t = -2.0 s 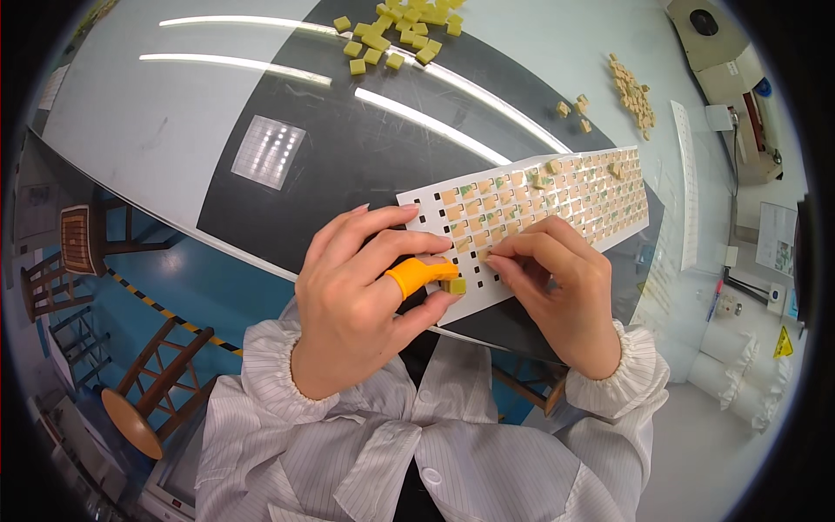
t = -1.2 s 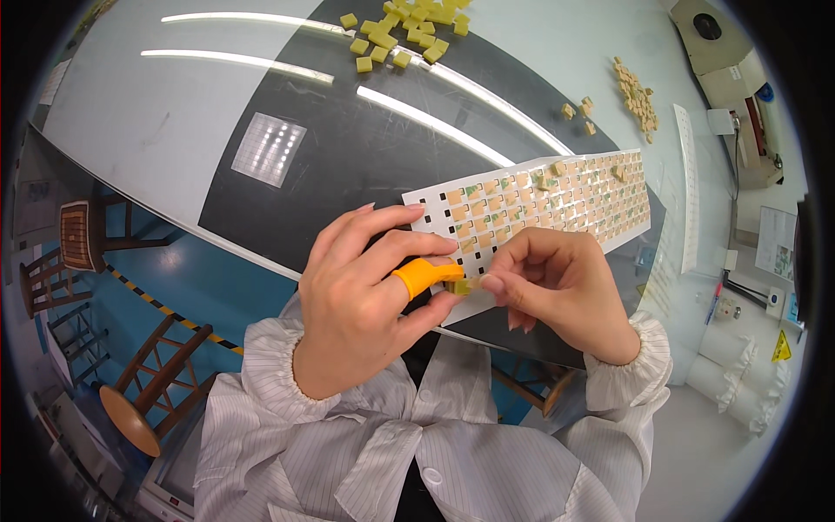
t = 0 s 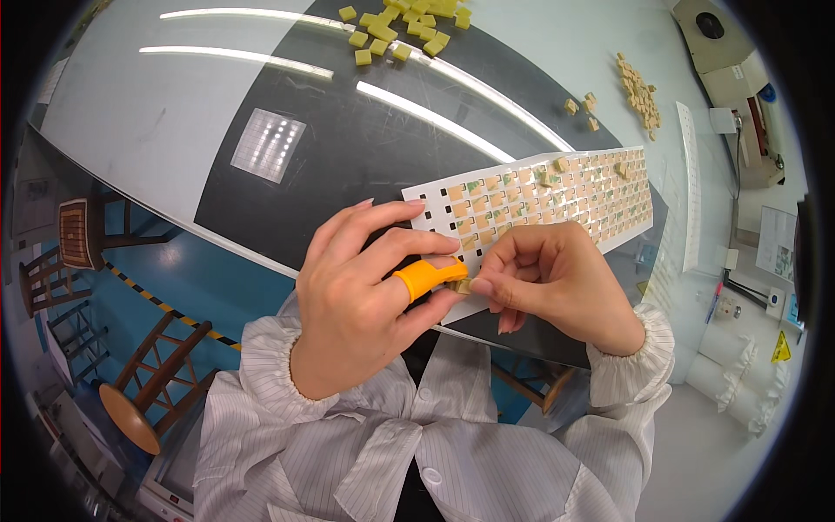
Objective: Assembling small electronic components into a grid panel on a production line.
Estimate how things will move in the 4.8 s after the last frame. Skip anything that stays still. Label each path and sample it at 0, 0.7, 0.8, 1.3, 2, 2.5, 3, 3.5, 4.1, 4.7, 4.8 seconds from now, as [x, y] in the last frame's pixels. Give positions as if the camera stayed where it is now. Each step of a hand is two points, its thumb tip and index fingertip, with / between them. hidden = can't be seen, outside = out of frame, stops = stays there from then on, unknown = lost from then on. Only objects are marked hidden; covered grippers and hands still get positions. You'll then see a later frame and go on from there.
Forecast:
yellow foam cube: hidden hidden hidden [448, 277] [457, 279] [463, 284] stops
small stack of yellow foam cubes: hidden hidden hidden hidden hidden hidden [462, 16] [459, 16] [449, 30] stops
right hand: [479, 282]/[486, 293] [459, 290]/[475, 288] [460, 291]/[475, 288] [521, 210]/[535, 200] [529, 52]/[520, 24] [454, 23]/[442, 5] [451, 26]/[435, 11] [448, 26]/[434, 14] [453, 36]/[457, 24] stops

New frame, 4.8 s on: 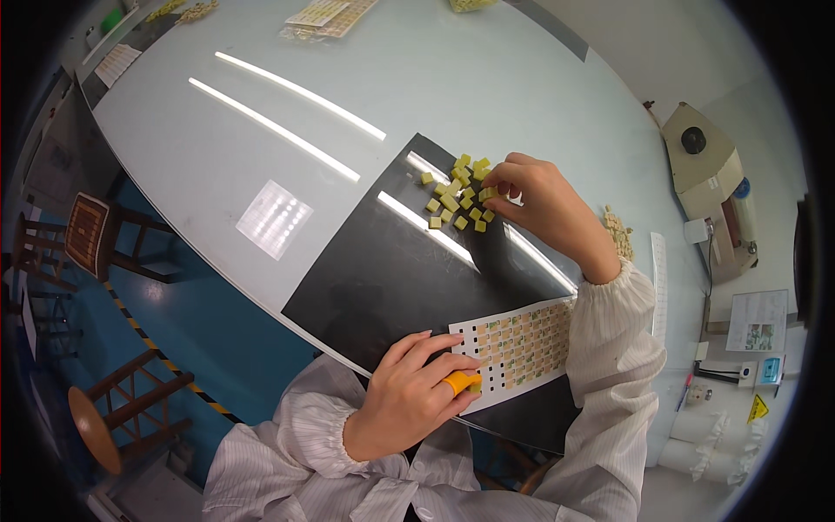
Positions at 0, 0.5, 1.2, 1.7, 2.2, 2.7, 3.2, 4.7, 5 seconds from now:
small stack of yellow foam cubes: [488, 194] [495, 210] [507, 335] [480, 383] [480, 385] [475, 387] stops
left hand: [472, 394]/[463, 380] [470, 393]/[463, 377] [466, 385]/[466, 364] [464, 395]/[465, 356] [473, 401]/[469, 363] [464, 397]/[466, 375] stops
right hand: [490, 199]/[493, 190] [496, 217]/[502, 210] [509, 342]/[510, 329] [480, 398]/[485, 380] [507, 406]/[511, 390] [505, 402]/[501, 386] [490, 364]/[492, 351] [490, 393]/[491, 394] [489, 392]/[490, 393]

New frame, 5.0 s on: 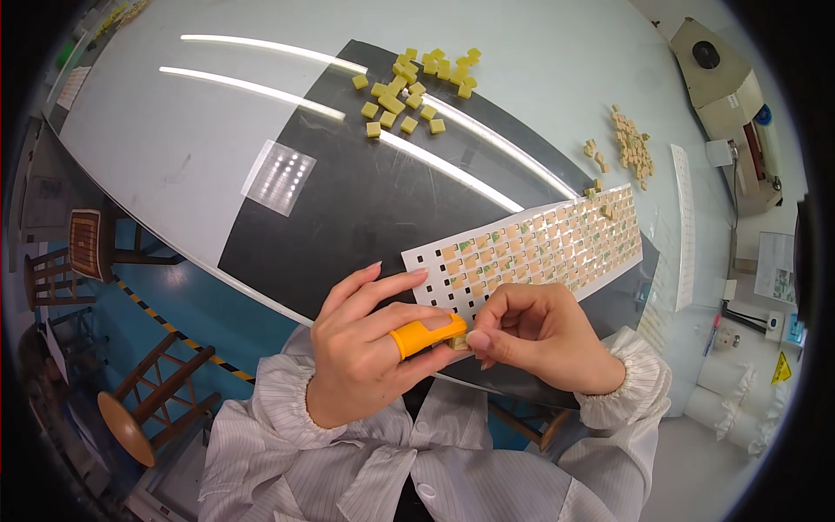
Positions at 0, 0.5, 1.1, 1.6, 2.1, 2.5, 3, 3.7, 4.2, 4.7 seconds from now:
right hand: [472, 343]/[477, 344] [465, 348]/[476, 339] [468, 351]/[479, 334] [467, 326]/[477, 313] [473, 287]/[477, 276] [486, 307]/[494, 303] [475, 348]/[477, 338] [474, 349]/[473, 340] [458, 357]/[485, 346] [537, 262]/[551, 250]

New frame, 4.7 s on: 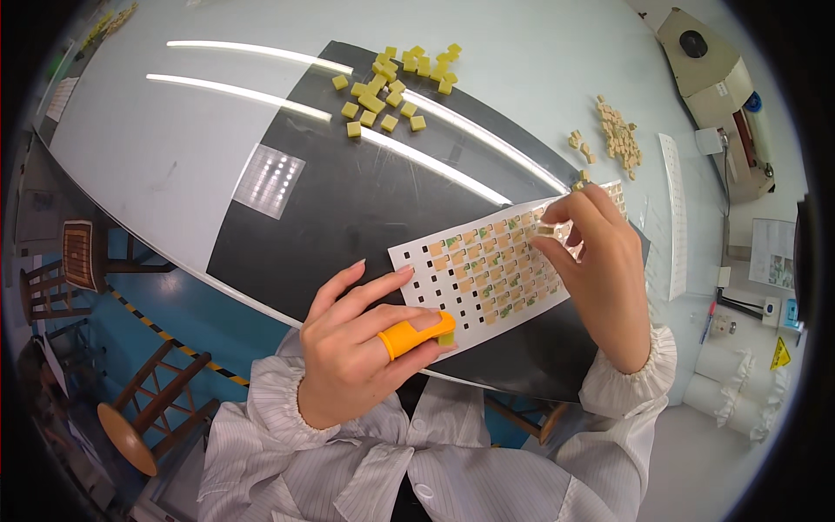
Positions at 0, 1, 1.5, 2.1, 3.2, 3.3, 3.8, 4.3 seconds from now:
right hand: [525, 256]/[538, 242] [458, 271]/[459, 257] [463, 278]/[477, 272] [461, 335]/[469, 335] [458, 344]/[465, 326] [457, 346]/[464, 329] [460, 326]/[473, 320] [453, 257]/[455, 242]

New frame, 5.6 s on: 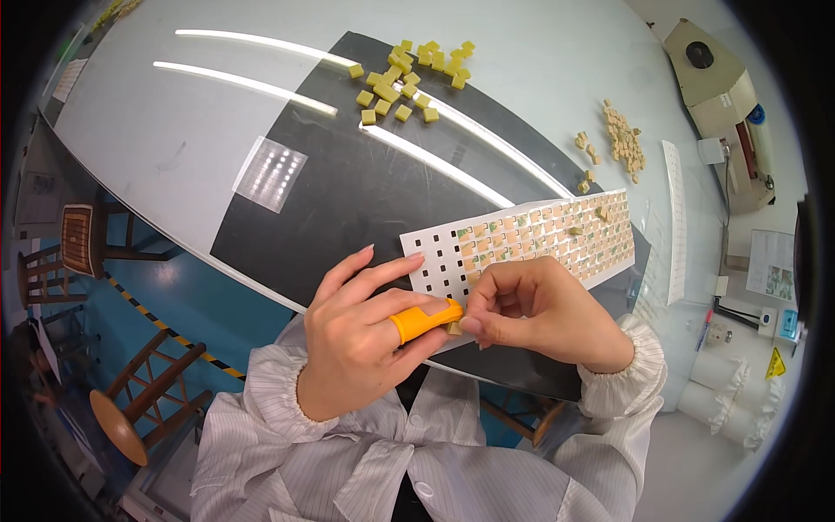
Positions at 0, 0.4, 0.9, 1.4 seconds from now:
right hand: [465, 329]/[472, 326] [465, 329]/[473, 327] [491, 304]/[504, 301] [480, 292]/[483, 274]

